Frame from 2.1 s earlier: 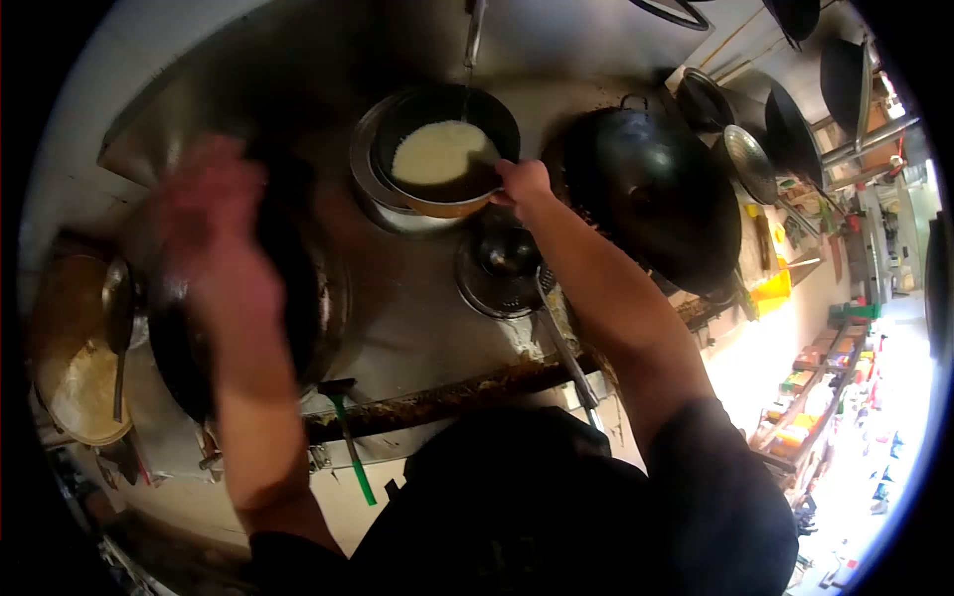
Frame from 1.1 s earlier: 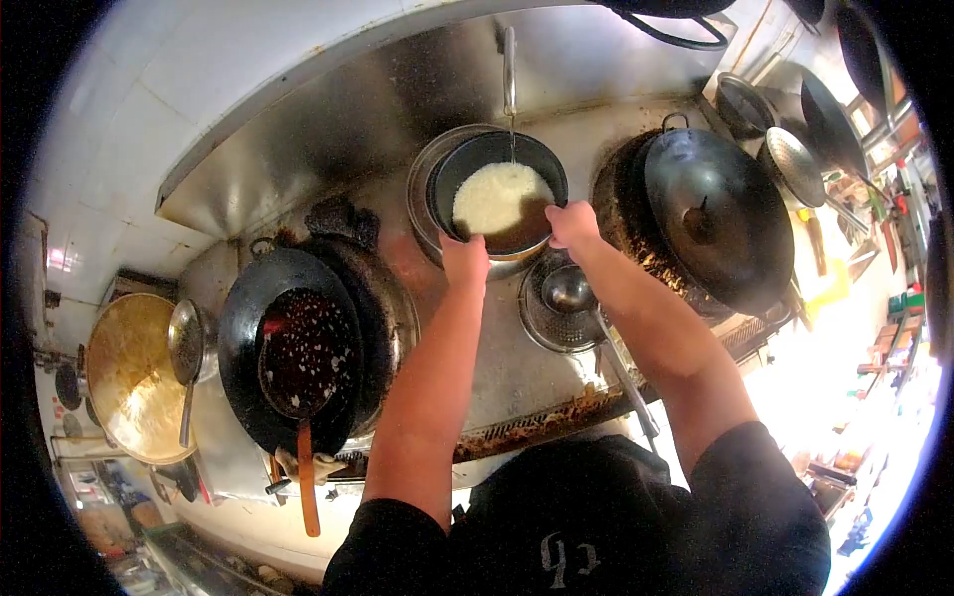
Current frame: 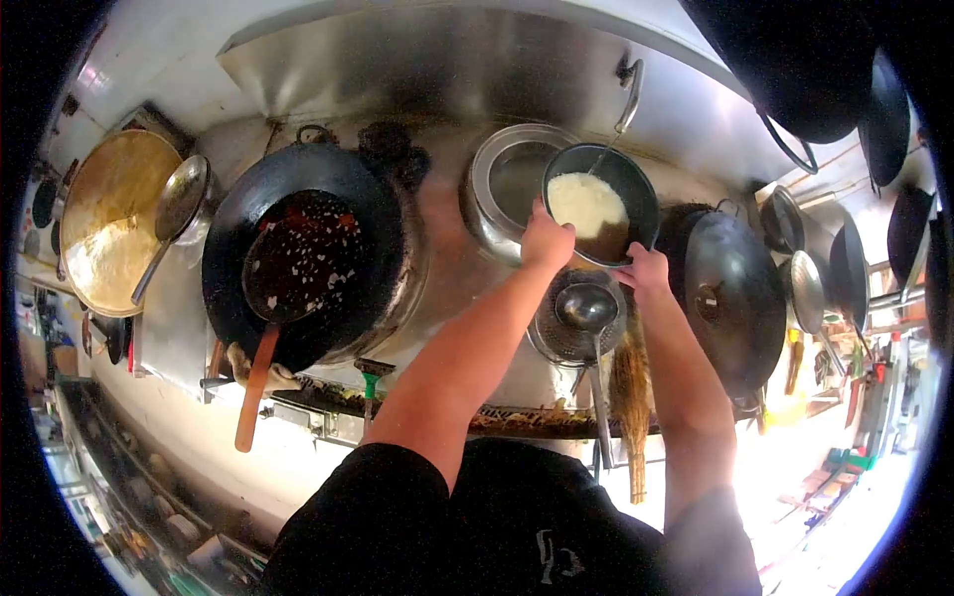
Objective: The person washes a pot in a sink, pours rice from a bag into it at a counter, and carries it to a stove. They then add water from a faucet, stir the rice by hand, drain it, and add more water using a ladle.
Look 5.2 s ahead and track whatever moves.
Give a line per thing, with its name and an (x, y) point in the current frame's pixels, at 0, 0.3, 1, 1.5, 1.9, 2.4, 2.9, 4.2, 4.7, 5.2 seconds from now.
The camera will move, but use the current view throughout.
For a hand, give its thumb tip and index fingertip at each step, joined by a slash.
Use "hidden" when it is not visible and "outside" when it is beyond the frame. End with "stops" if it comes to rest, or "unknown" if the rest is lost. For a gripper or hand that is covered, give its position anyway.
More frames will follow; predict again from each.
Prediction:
black rice cooker pot: (599, 206) (598, 206) (621, 181) (582, 192) (583, 208) (583, 207) (582, 207) (587, 210) (581, 207) (576, 200)
metal swivel faucet spout: (632, 95) (632, 95) (632, 95) (632, 95) (632, 95) (632, 95) (632, 95) (632, 95) (622, 86) (614, 80)
left hand: (567, 228)/(537, 200) (562, 224)/(539, 199) (582, 204)/(572, 178) (548, 212)/(533, 177) (550, 235)/(533, 200) (547, 233)/(529, 199) (552, 227)/(539, 214) (573, 214)/(588, 188) (599, 119)/(613, 121) (573, 117)/(595, 106)
right hand: (632, 248)/(629, 250) (632, 244)/(629, 249) (649, 231)/(645, 230) (615, 235)/(612, 236) (616, 251)/(612, 252) (617, 249)/(614, 253) (617, 245)/(615, 253) (616, 246)/(614, 252) (615, 251)/(610, 256) (616, 236)/(609, 245)

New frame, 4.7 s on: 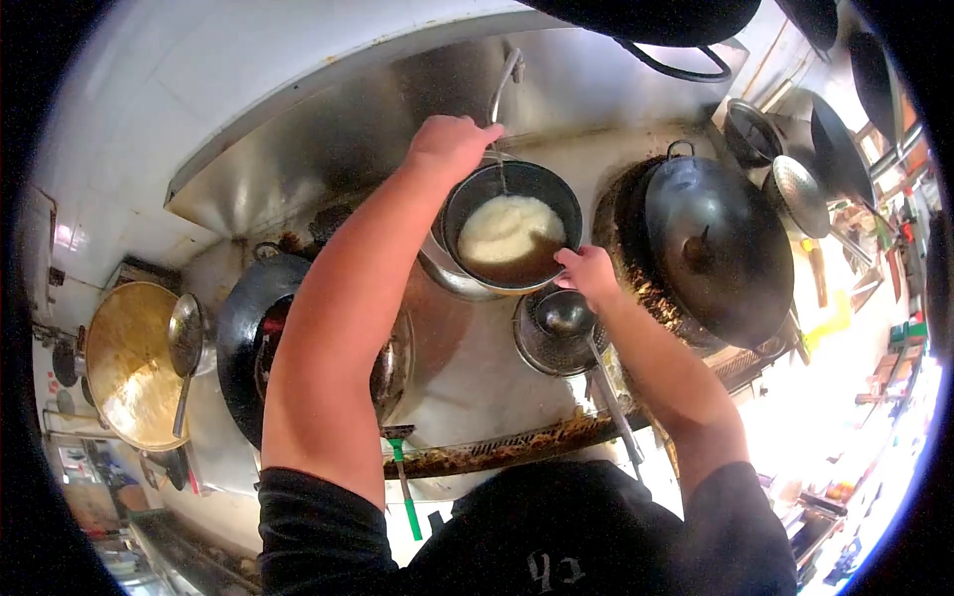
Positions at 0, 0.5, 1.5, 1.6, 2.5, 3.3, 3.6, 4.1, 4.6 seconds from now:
black rice cooker pot: (511, 226) (502, 222) (497, 225) (499, 223) (487, 198) (491, 204) (484, 204) stops
left hand: (477, 141)/(496, 133) (450, 152)/(471, 129) (466, 259)/(459, 250) (467, 256)/(461, 249) (459, 236)/(457, 234) stops
right hand: (560, 255)/(560, 261) (555, 241)/(554, 251) (518, 226)/(522, 211) (507, 221)/(513, 214) (471, 237)/(467, 228) (506, 222)/(485, 210) (519, 231)/(508, 226) (499, 231)/(483, 218) (487, 236)/(462, 229)

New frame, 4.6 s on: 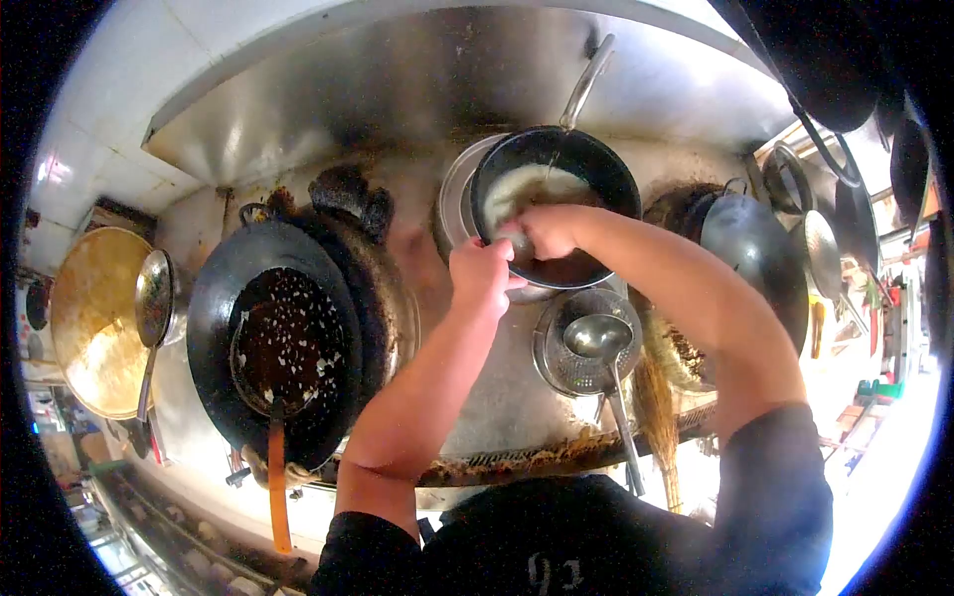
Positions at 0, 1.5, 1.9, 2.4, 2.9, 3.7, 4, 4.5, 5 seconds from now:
black rice cooker pot: (555, 207) (542, 195) (555, 197) (548, 195) (486, 302) (501, 462) (503, 459) (486, 448) (476, 425)
left hand: (510, 247)/(509, 245) (502, 233)/(500, 231) (514, 237)/(512, 233) (503, 240)/(498, 235) (429, 354)/(427, 351) (449, 497)/(444, 490) (450, 492)/(445, 485) (437, 465)/(436, 460) (454, 462)/(433, 456)
right hand: (543, 245)/(510, 228) (532, 144)/(534, 156) (545, 250)/(524, 233) (541, 245)/(512, 238) (506, 336)/(498, 326) (503, 475)/(492, 448) (497, 477)/(495, 450) (565, 447)/(565, 436) (503, 447)/(503, 448)

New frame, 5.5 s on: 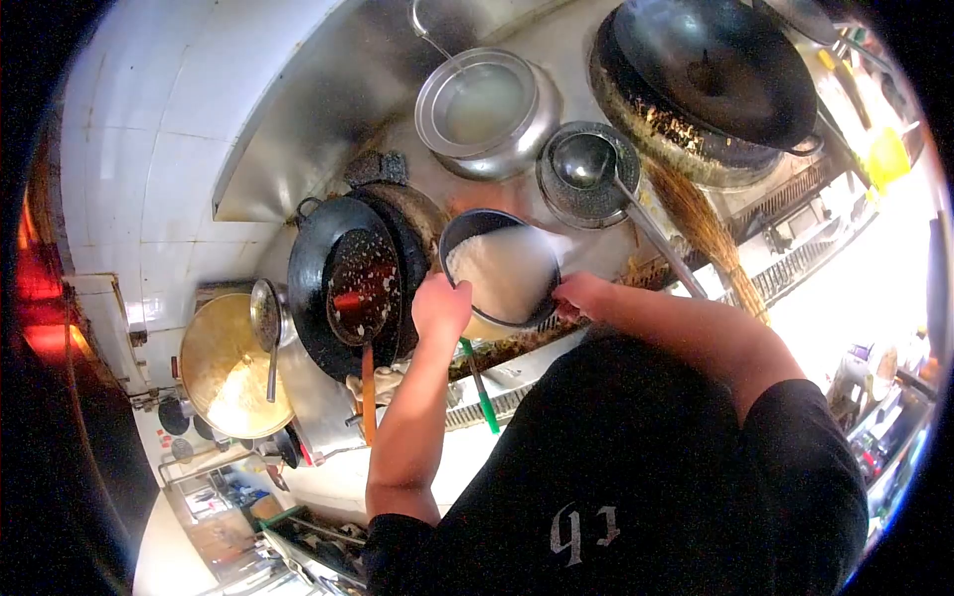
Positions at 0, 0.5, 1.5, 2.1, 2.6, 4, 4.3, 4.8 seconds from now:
black rice cooker pot: (499, 273) (499, 272) (501, 271) (500, 269) (501, 270) (530, 317) (476, 398) (454, 485)
left hand: (463, 284)/(448, 291) (464, 283)/(449, 287) (471, 277)/(459, 273) (474, 275)/(461, 272) (476, 275)/(462, 267) (496, 361)/(496, 354) (455, 451)/(451, 440) (459, 534)/(454, 529)
right hand: (554, 303)/(555, 306) (554, 303)/(554, 306) (555, 301)/(557, 303) (555, 299)/(558, 303) (555, 298)/(558, 302) (598, 341)/(605, 326) (624, 329)/(636, 315) (696, 324)/(708, 313)

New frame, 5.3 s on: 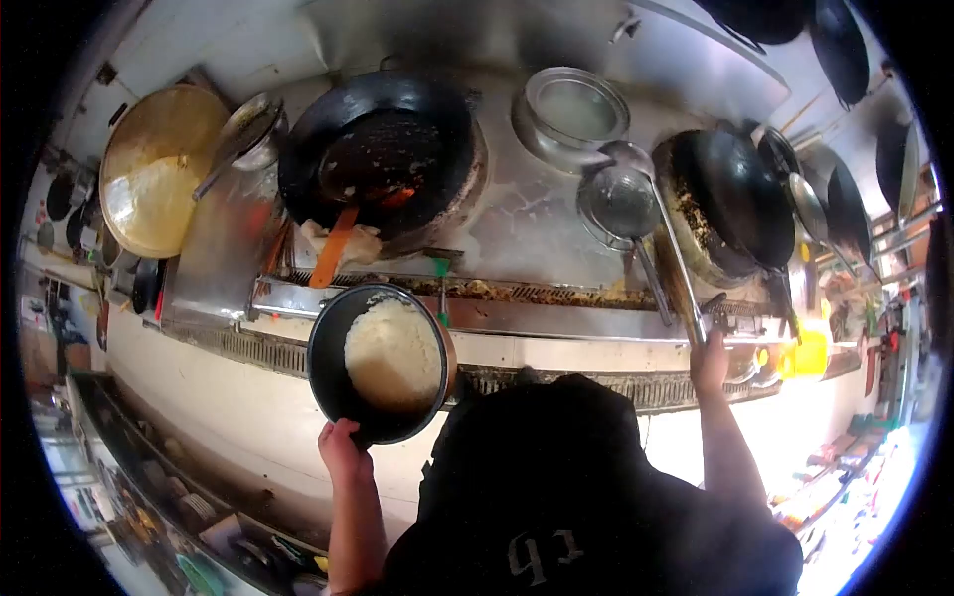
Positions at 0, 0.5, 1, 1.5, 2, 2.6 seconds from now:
black rice cooker pot: (380, 364) (362, 363) (360, 361) (378, 339) (453, 277) (527, 282)
long-handled steel ladle: (629, 159) (477, 110) (393, 143) (389, 140) (446, 189) (534, 198)
left hand: (351, 426)/(346, 425) (337, 420)/(335, 415) (338, 416)/(339, 414) (351, 388)/(352, 388) (412, 313)/(412, 313) (476, 312)/(476, 309)
right hand: (697, 345)/(705, 335) (582, 307)/(573, 277) (468, 250)/(464, 216) (508, 271)/(494, 234) (662, 406)/(649, 357) (696, 440)/(687, 393)

